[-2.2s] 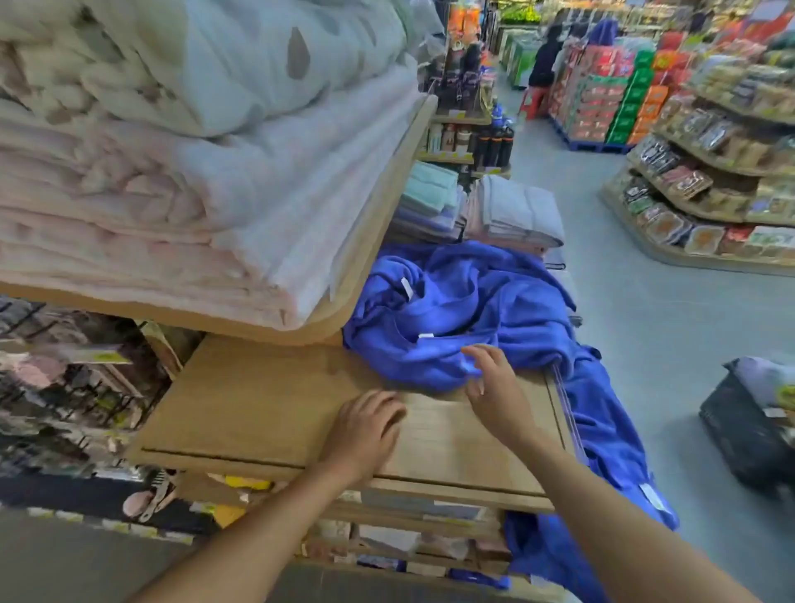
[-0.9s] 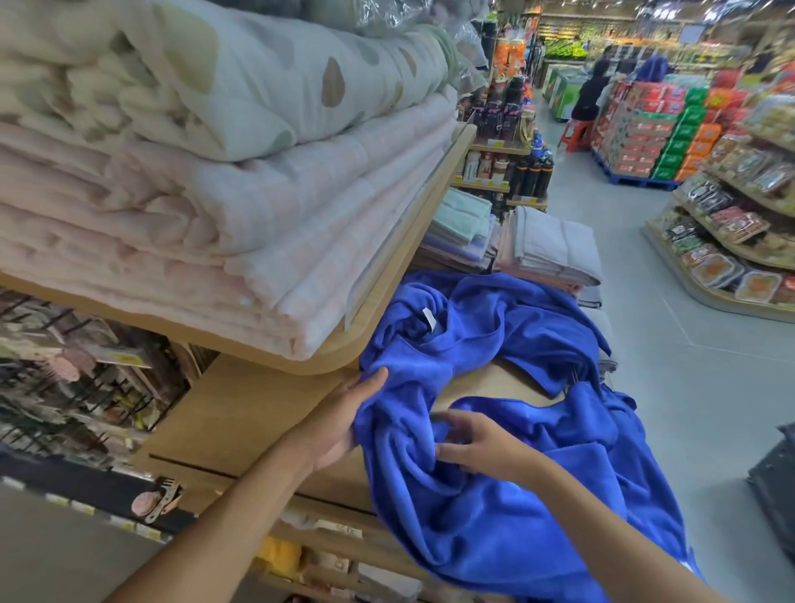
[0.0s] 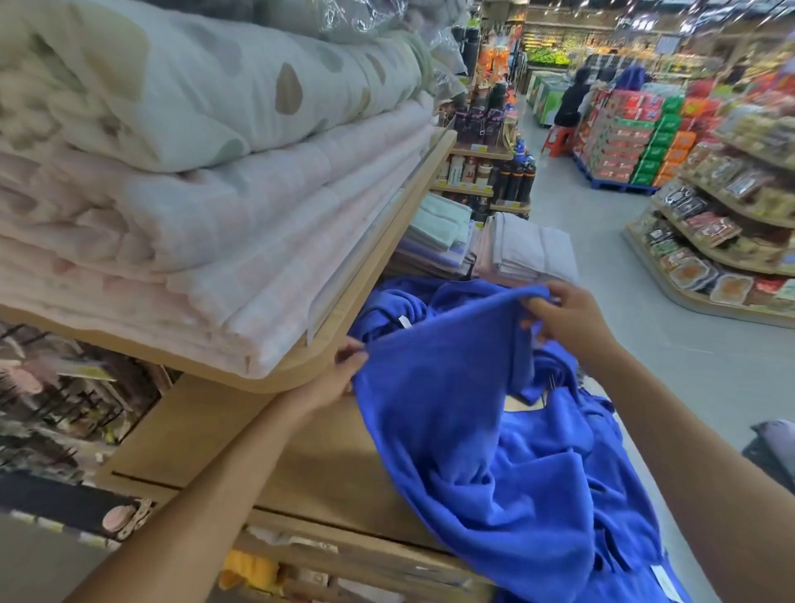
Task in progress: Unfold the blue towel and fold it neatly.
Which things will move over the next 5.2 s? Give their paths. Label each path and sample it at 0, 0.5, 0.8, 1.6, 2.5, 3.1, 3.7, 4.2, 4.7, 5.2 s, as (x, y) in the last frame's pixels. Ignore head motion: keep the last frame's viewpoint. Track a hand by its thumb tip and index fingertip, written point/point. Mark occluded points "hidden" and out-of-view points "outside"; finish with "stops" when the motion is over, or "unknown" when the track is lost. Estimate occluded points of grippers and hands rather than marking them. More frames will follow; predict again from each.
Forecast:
blue towel: (470, 429) (481, 405) (474, 425) (435, 430) (443, 424) (442, 448) (458, 480) (451, 485) (448, 498) (461, 467)
left hand: (358, 353)/(364, 354) (458, 497)/(482, 482) (429, 495)/(431, 493) (414, 544)/(395, 543) (385, 375)/(389, 374) (390, 396)/(382, 410) (474, 439)/(472, 431) (525, 500)/(506, 483) (520, 506)/(504, 482) (482, 413)/(488, 426)
right hand: (531, 305)/(525, 307) (511, 440)/(516, 448) (528, 448)/(524, 453) (477, 486)/(472, 447) (465, 488)/(456, 490) (470, 503)/(471, 513) (474, 506)/(475, 513) (469, 517)/(467, 527) (464, 517)/(466, 527) (451, 499)/(446, 505)

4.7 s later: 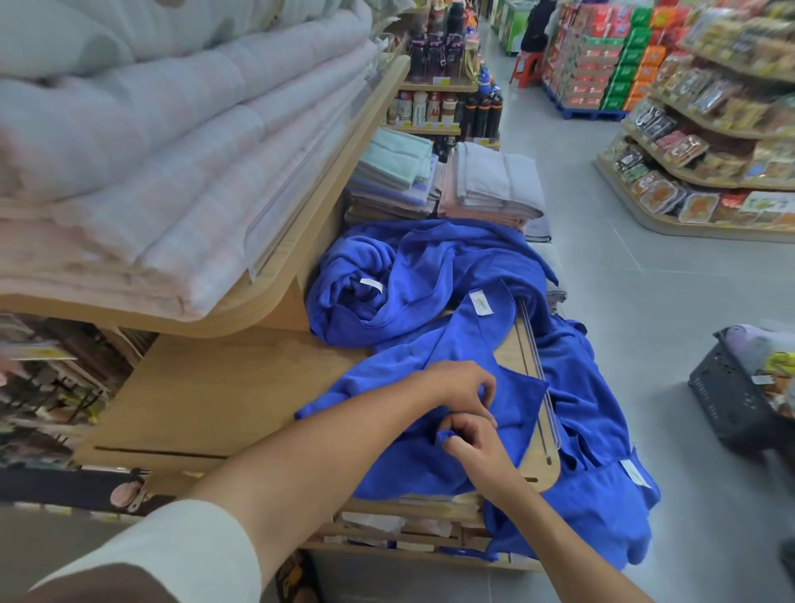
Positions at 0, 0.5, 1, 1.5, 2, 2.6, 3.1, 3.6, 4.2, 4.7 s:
blue towel: (429, 425) (439, 395) (417, 357) (442, 326) (454, 287) (498, 276) (515, 357) (391, 546) (384, 420) (385, 358)
left hand: (497, 424)/(481, 405) (456, 345)/(462, 355) (434, 275)/(449, 282) (480, 168)/(471, 215) outside/(428, 46) (402, 21)/(381, 100) (316, 166)/(319, 231) (201, 402)/(232, 398) (260, 300)/(264, 311) (234, 312)/(224, 338)
right hand: (444, 439)/(447, 448) (431, 425)/(425, 430) (445, 289)/(445, 292) (486, 182)/(502, 213) (558, 253)/(547, 266) (723, 256)/(752, 224) outside (612, 452)/(608, 479) (506, 321)/(509, 329) (494, 270)/(489, 270)

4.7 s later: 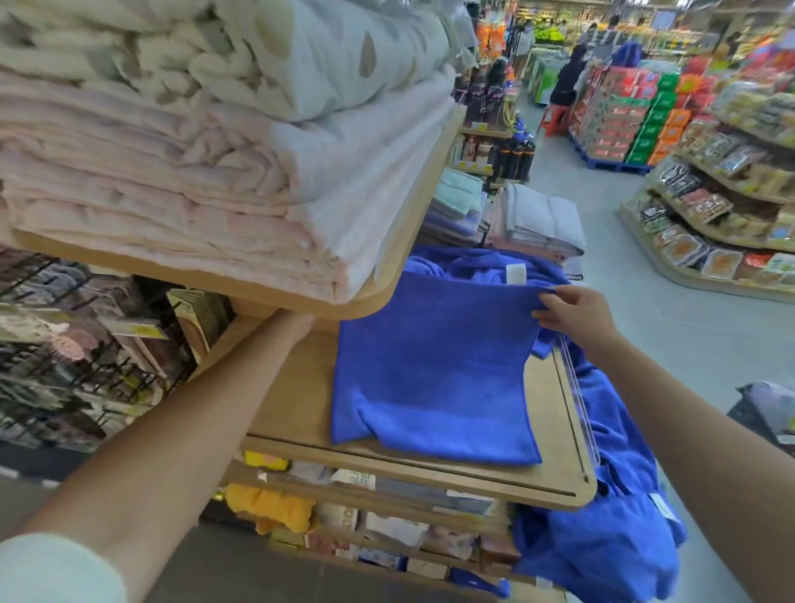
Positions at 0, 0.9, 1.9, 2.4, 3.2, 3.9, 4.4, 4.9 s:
blue towel: (437, 367) (426, 403) (432, 402) (431, 406) (425, 418) (435, 417) (435, 420) (368, 413)
left hand: (310, 312)/(301, 333) (322, 400)/(315, 400) (358, 330)/(354, 332) (336, 345)/(337, 347) (400, 405)/(389, 371) (426, 428)/(410, 383) (415, 426)/(390, 377) (325, 374)/(345, 383)
right hand: (543, 297)/(538, 297) (503, 421)/(503, 427) (528, 364)/(531, 375) (552, 364)/(566, 370) (431, 411)/(443, 382) (509, 420)/(533, 427) (507, 412)/(520, 416) (379, 345)/(387, 347)

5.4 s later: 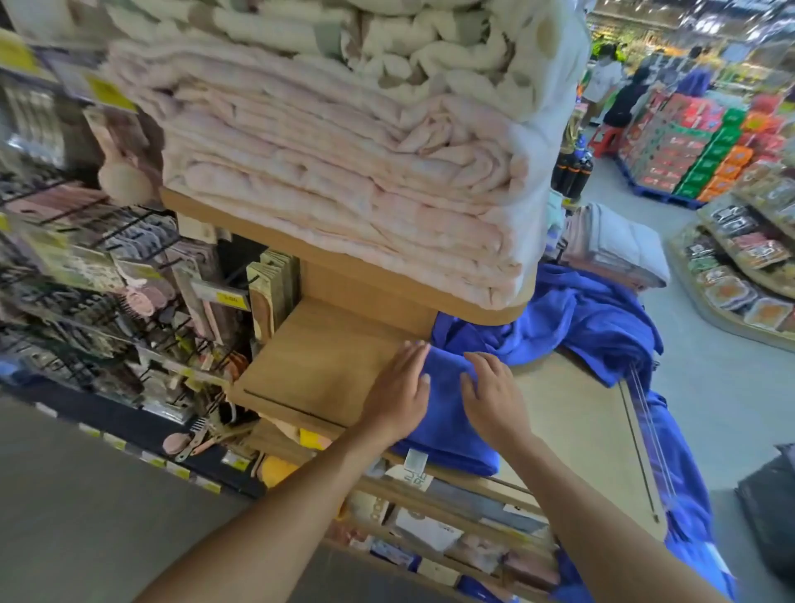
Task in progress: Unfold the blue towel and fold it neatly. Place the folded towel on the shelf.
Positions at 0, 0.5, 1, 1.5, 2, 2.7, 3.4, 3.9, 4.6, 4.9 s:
blue towel: (445, 416) (450, 410) (355, 369) (310, 353) (329, 357) stops
blue towel: hidden hidden hidden hidden (543, 319) (583, 398) (597, 404) (569, 434) (628, 426) (639, 433)
left hand: (422, 371)/(421, 342) (467, 401)/(460, 365) (381, 376)/(380, 344) (386, 351)/(380, 327) (465, 392)/(462, 370) (468, 405)/(483, 405) (590, 420)/(585, 424) (468, 435)/(464, 428) (591, 387)/(584, 403) (613, 352)/(620, 364)
right hand: (466, 374)/(467, 358) (504, 386)/(512, 365) (506, 407)/(518, 386) (507, 406)/(515, 388) (513, 372)/(513, 347) (595, 492)/(579, 460) (587, 467)/(589, 459) (662, 514)/(646, 490) (597, 493)/(618, 522) (655, 497)/(688, 541)

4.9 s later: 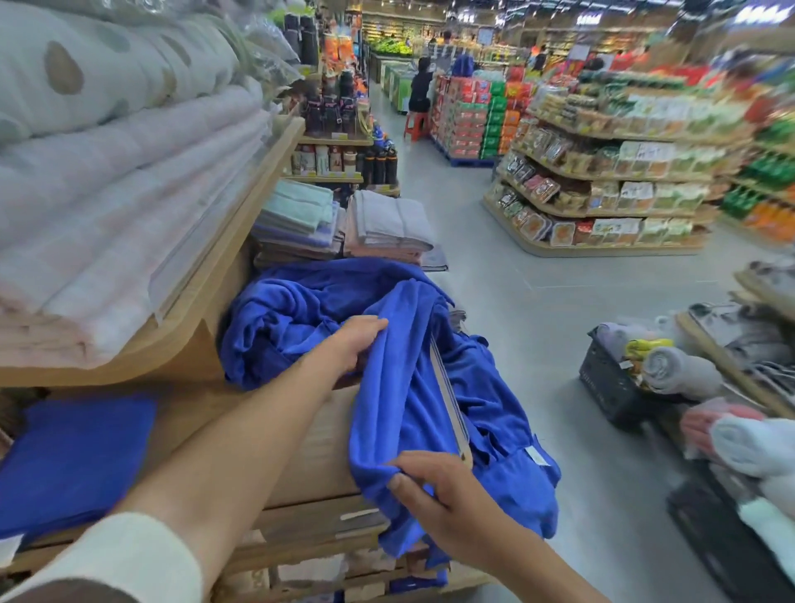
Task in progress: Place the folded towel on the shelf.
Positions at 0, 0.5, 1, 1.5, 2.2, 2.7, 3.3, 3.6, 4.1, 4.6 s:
blue towel: (400, 398) (362, 421) (376, 425) (379, 434) (377, 408) (364, 374) (324, 299) (327, 267) (361, 247) (356, 451)
left hand: (387, 326)/(394, 335) (233, 448)/(248, 450) (385, 343)/(393, 346) (392, 344)/(394, 340) (378, 318)/(395, 327) (372, 245)/(393, 257) (372, 38)/(374, 75) outside outside (112, 328)/(152, 312)
right hand: (387, 464)/(420, 491) (403, 445)/(427, 477) (414, 463)/(407, 476) (426, 465)/(419, 471) (400, 327)/(397, 331) (392, 280)/(399, 291) (423, 215)/(442, 230) (451, 254)/(462, 264) (524, 205)/(526, 196) (551, 303)/(530, 306)

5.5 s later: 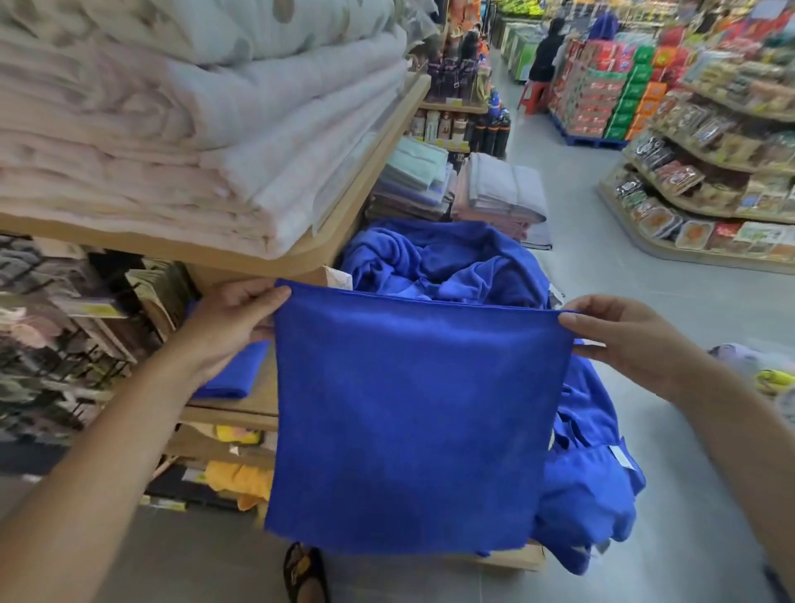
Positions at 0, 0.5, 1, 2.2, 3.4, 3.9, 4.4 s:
blue towel: (412, 420) (415, 364) (413, 358) (411, 394) (418, 379) (403, 362) (360, 376)
right hand: (563, 323)/(566, 319) (521, 263)/(525, 263) (522, 291)/(522, 289) (422, 389)/(445, 362) (490, 376)/(508, 369) (456, 319)/(467, 314) (353, 316)/(365, 310)

